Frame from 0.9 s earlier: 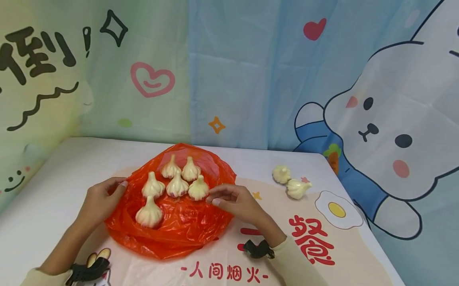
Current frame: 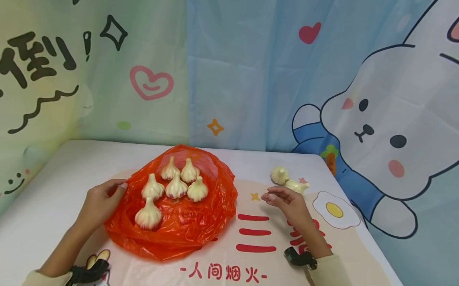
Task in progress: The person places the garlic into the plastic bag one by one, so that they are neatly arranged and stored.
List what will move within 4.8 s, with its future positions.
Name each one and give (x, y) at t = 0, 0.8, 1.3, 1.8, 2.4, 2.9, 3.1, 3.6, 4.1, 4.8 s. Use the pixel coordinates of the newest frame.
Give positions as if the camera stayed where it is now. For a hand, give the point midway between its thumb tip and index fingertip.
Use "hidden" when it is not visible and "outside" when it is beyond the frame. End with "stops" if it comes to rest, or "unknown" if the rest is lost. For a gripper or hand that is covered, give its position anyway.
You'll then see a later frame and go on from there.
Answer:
white garlic bulb: (295, 187) (295, 187) (295, 187) (292, 191) (286, 191) (276, 188) (271, 188) (256, 187) (243, 184) (218, 187)
right hand: (273, 192) (320, 187) (312, 181) (306, 180) (300, 178) (291, 176) (285, 175) (268, 172) (255, 169) (230, 171)

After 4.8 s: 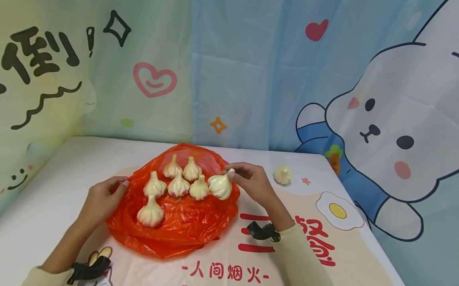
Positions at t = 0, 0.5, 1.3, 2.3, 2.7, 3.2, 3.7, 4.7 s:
white garlic bulb: (220, 187) (203, 194) (178, 199) (177, 207) stops
right hand: (233, 171) (212, 177) (187, 181) (183, 193) (186, 187) (202, 177) (227, 171) (273, 165)

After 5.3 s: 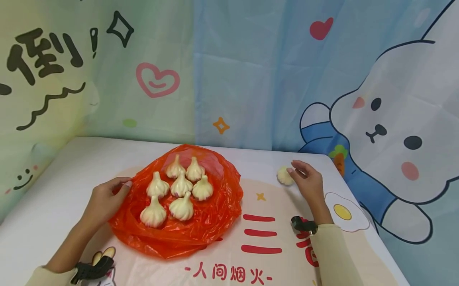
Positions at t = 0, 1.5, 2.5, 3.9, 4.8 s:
white garlic bulb: (285, 176) (274, 180) (252, 179) (200, 206) (205, 209)
right hand: (294, 164) (285, 165) (264, 163) (209, 189) (210, 193)

